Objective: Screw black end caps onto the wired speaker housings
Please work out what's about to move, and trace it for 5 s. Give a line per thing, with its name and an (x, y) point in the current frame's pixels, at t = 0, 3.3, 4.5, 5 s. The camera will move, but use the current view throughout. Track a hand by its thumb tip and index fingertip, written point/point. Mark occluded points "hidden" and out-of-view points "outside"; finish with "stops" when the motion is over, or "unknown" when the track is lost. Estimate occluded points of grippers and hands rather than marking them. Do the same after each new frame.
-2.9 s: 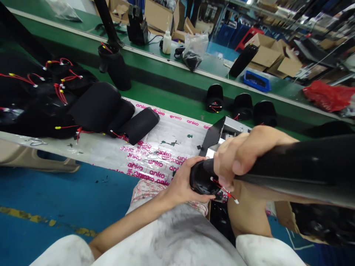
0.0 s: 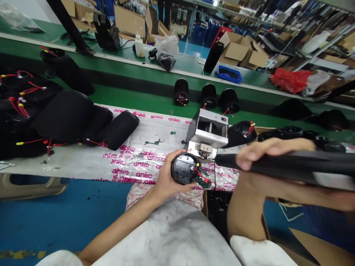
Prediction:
black electric screwdriver: (288, 167) (288, 167) (240, 165) (235, 167)
black cylindrical speaker housing: (186, 168) (141, 142) (129, 75) (129, 75)
black cylindrical speaker housing: (181, 92) (181, 92) (166, 88) (169, 111)
left hand: (196, 185)/(181, 152) (153, 153)/(137, 124) (182, 82)/(168, 76) unknown
right hand: outside/(274, 155) (296, 154)/(250, 158) (236, 150)/(239, 148) (272, 149)/(278, 149)

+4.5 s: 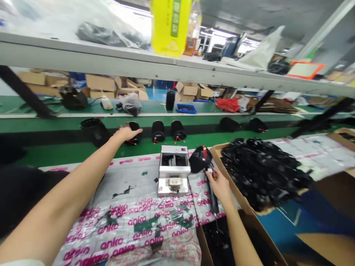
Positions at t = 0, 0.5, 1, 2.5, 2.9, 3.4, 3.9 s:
black cylindrical speaker housing: (133, 133) (133, 153) (133, 205) (145, 213) (149, 217) (147, 216) (146, 215)
black end cap with strap: hidden hidden hidden (177, 209) (174, 213) (168, 199) (171, 198)
right hand: (206, 172)/(210, 170) (233, 163)/(238, 161) unknown

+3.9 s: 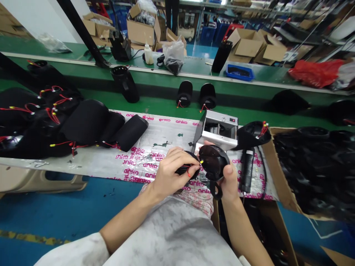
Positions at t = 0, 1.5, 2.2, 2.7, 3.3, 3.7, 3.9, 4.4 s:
left hand: (199, 164)/(199, 166) (190, 173)/(176, 168) (190, 158)/(178, 156) (196, 161)/(195, 164) (193, 161)/(198, 163) (190, 173)/(189, 169) (193, 169)/(194, 170) (192, 163)/(195, 166)
right hand: (224, 164)/(201, 143) (219, 169)/(201, 146) (221, 171)/(203, 148) (222, 171)/(205, 148) (219, 174)/(204, 147) (218, 171)/(203, 147) (218, 172)/(204, 147) (221, 168)/(203, 147)

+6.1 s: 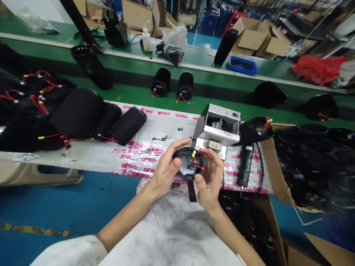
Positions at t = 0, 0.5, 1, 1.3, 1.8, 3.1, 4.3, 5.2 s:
black cylindrical speaker housing: (187, 166) (190, 169) (187, 170) (184, 170) (188, 169) (187, 170) (186, 189) (184, 184)
black end cap with strap: (188, 163) (191, 168) (188, 169) (185, 168) (188, 168) (188, 167) (187, 193) (184, 185)
left hand: (181, 160)/(189, 142) (180, 158)/(194, 150) (171, 160)/(183, 153) (172, 165)/(181, 154) (184, 162)/(190, 153) (185, 156)/(192, 153) (173, 238)/(189, 172) (171, 176)/(188, 166)
right hand: (194, 174)/(207, 150) (201, 179)/(207, 157) (201, 179)/(201, 159) (196, 180)/(196, 156) (197, 178)/(198, 155) (194, 175)/(198, 155) (198, 205)/(201, 178) (190, 197)/(196, 169)

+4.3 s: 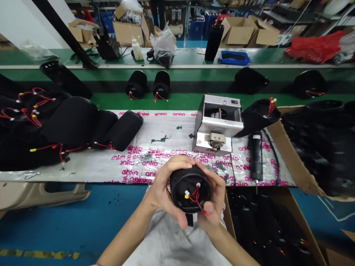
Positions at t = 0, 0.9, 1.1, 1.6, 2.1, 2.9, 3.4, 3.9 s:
black cylindrical speaker housing: (189, 188) (186, 181) (184, 183) (185, 169) (188, 159) (188, 159) stops
black end cap with strap: (191, 191) (186, 182) (184, 184) (185, 169) (188, 159) (188, 157) stops
left hand: (180, 248)/(190, 167) (170, 174)/(188, 161) (177, 174)/(192, 164) (180, 156)/(196, 154) (175, 145)/(191, 141) (179, 141)/(194, 141) (191, 139)/(203, 149) (190, 138)/(202, 150)
right hand: (206, 205)/(206, 173) (196, 196)/(198, 164) (191, 200)/(196, 167) (193, 181)/(202, 155) (197, 168)/(199, 149) (201, 163)/(200, 149) (269, 141)/(254, 143) (256, 141)/(265, 143)

